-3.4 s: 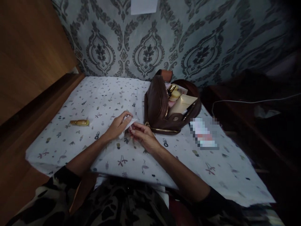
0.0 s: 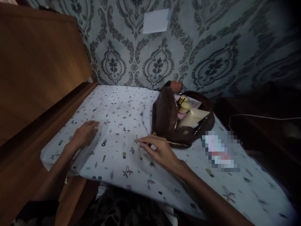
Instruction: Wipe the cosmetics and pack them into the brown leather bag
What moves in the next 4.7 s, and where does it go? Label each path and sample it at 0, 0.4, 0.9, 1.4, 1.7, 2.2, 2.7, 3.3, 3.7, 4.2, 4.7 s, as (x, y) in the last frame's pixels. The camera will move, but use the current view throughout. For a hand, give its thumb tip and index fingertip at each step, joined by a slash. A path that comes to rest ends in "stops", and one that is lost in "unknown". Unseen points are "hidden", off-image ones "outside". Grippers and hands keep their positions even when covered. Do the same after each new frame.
gold cosmetic tube: (108, 130) (117, 131) (129, 133) (142, 135) (144, 135) (141, 133) (145, 137) (138, 136) (142, 132) (143, 132) (145, 131)
white wipe: hidden hidden (139, 142) (133, 139) (129, 137) (128, 137) (129, 136) (128, 135) (136, 134) (135, 134) (134, 128)
left hand: (97, 128)/(100, 125) (118, 136)/(121, 129) (148, 140)/(150, 139) (141, 136)/(142, 134) (138, 128)/(137, 129) (138, 132)/(139, 129) (133, 122)/(132, 132) (132, 123)/(135, 125) (140, 139)/(143, 126) (138, 136)/(142, 124) (139, 132)/(136, 121)
right hand: (141, 143)/(136, 143) (130, 145)/(127, 136) (147, 137)/(139, 134) (146, 135)/(142, 132) (149, 135)/(144, 133) (148, 135)/(144, 135) (144, 139)/(142, 132) (143, 139)/(139, 134) (147, 136)/(144, 132) (150, 135)/(147, 131) (152, 133)/(148, 130)

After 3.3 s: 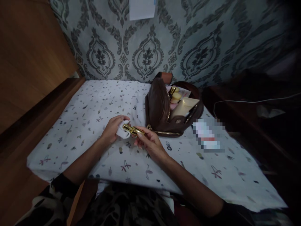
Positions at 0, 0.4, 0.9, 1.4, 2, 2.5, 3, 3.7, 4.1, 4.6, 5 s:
gold cosmetic tube: (133, 130) (137, 125) (138, 126) (140, 124) (138, 124) (137, 127) stops
white wipe: (123, 130) (131, 128) (130, 128) (129, 122) (128, 128) (127, 128) (127, 130) stops
left hand: (126, 117)/(129, 119) (135, 133)/(137, 119) (133, 130)/(137, 117) (133, 125)/(130, 115) (133, 121)/(133, 120) (133, 123)/(134, 121) (131, 120)/(129, 125) stops
right hand: (138, 133)/(134, 128) (142, 129)/(139, 125) (145, 127)/(141, 124) (147, 126)/(143, 122) (145, 126)/(141, 123) (142, 129)/(139, 125) (144, 127)/(141, 125) (139, 133)/(142, 125) (146, 124)/(141, 126) (145, 125)/(140, 130) (144, 125)/(140, 127)

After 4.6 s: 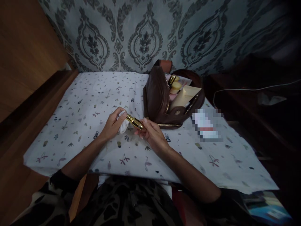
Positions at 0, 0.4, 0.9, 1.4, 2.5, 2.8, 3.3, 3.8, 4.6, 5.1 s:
gold cosmetic tube: (135, 122) (135, 121) (133, 119) (132, 123) (138, 118) (135, 119) (135, 119) (132, 128) (135, 122) (137, 124)
white wipe: (124, 124) (124, 124) (123, 123) (123, 124) (129, 117) (128, 123) (128, 123) (126, 123) (125, 122) (123, 129)
left hand: (128, 112)/(127, 117) (128, 112)/(127, 117) (127, 111)/(126, 116) (127, 112)/(126, 117) (134, 123)/(133, 115) (136, 123)/(137, 122) (137, 123)/(134, 123) (133, 118)/(129, 127) (124, 123)/(125, 107) (136, 125)/(139, 124)
right hand: (142, 118)/(138, 124) (142, 118)/(137, 120) (139, 121)/(138, 126) (136, 125)/(135, 131) (137, 123)/(137, 128) (132, 128)/(133, 129) (135, 125)/(138, 127) (137, 125)/(137, 125) (139, 122)/(140, 120) (137, 125)/(136, 122)

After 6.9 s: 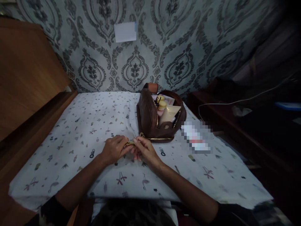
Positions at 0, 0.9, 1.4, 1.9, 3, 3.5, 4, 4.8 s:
gold cosmetic tube: (129, 144) (129, 144) (130, 148) (131, 141) (127, 141) (126, 138) (128, 140) (131, 134)
white wipe: hidden (124, 156) (123, 158) hidden (120, 136) (120, 134) (121, 138) (123, 136)
left hand: (131, 145)/(127, 145) (125, 134)/(128, 138) (126, 135)/(129, 139) unknown
right hand: (132, 138)/(134, 146) (124, 150)/(127, 146) (124, 152)/(127, 147) (129, 144)/(130, 143) (126, 146)/(126, 139) (127, 143)/(128, 141) (126, 148)/(129, 142) (130, 140)/(131, 137)

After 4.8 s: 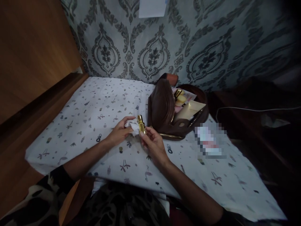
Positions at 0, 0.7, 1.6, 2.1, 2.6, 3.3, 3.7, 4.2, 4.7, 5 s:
gold cosmetic tube: (142, 126) (139, 131) (133, 134) (138, 127) (134, 136) (135, 140) (139, 137) (136, 138) (225, 86) (199, 89)
white wipe: (133, 126) (129, 127) (127, 131) (132, 135) (131, 136) (133, 140) (135, 137) (131, 137) (164, 113) (165, 112)
left hand: (136, 128)/(135, 119) (137, 124)/(133, 123) (133, 117)/(131, 125) (143, 136)/(141, 129) (138, 124)/(131, 130) (143, 132)/(141, 144) (141, 147)/(142, 140) (143, 129)/(137, 135) (174, 111)/(177, 108) (166, 111)/(175, 108)
right hand: (139, 131)/(140, 129) (138, 138)/(138, 130) (131, 142)/(132, 131) (133, 142)/(137, 127) (140, 134)/(138, 127) (142, 132)/(138, 131) (145, 130)/(143, 135) (147, 132)/(143, 132) (274, 71)/(253, 75) (218, 76)/(212, 78)

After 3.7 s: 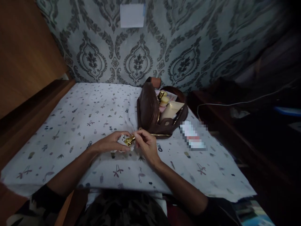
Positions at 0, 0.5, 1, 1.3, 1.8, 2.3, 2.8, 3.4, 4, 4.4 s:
gold cosmetic tube: (130, 140) (125, 141) (189, 90) (172, 92) (161, 105) (163, 104) (165, 101) (162, 101) stops
white wipe: (125, 141) (130, 140) (170, 106) (167, 105) (165, 105) (170, 103) (165, 103) hidden hidden hidden
left hand: (132, 150)/(133, 143) (132, 132)/(128, 138) (157, 112)/(161, 109) (151, 112)/(159, 109) (155, 110)/(163, 107) (158, 109)/(164, 107) (153, 112)/(153, 100) (106, 104)/(100, 98) (101, 107)/(95, 104) (107, 117)/(105, 112)
right hand: (133, 132)/(133, 137) (135, 134)/(132, 134) (223, 76)/(212, 78) (188, 80)/(185, 82) (170, 94)/(169, 95) (169, 94)/(173, 101) (176, 92)/(170, 96) (197, 122)/(189, 126) (177, 138)/(171, 138) (193, 145)/(204, 134)

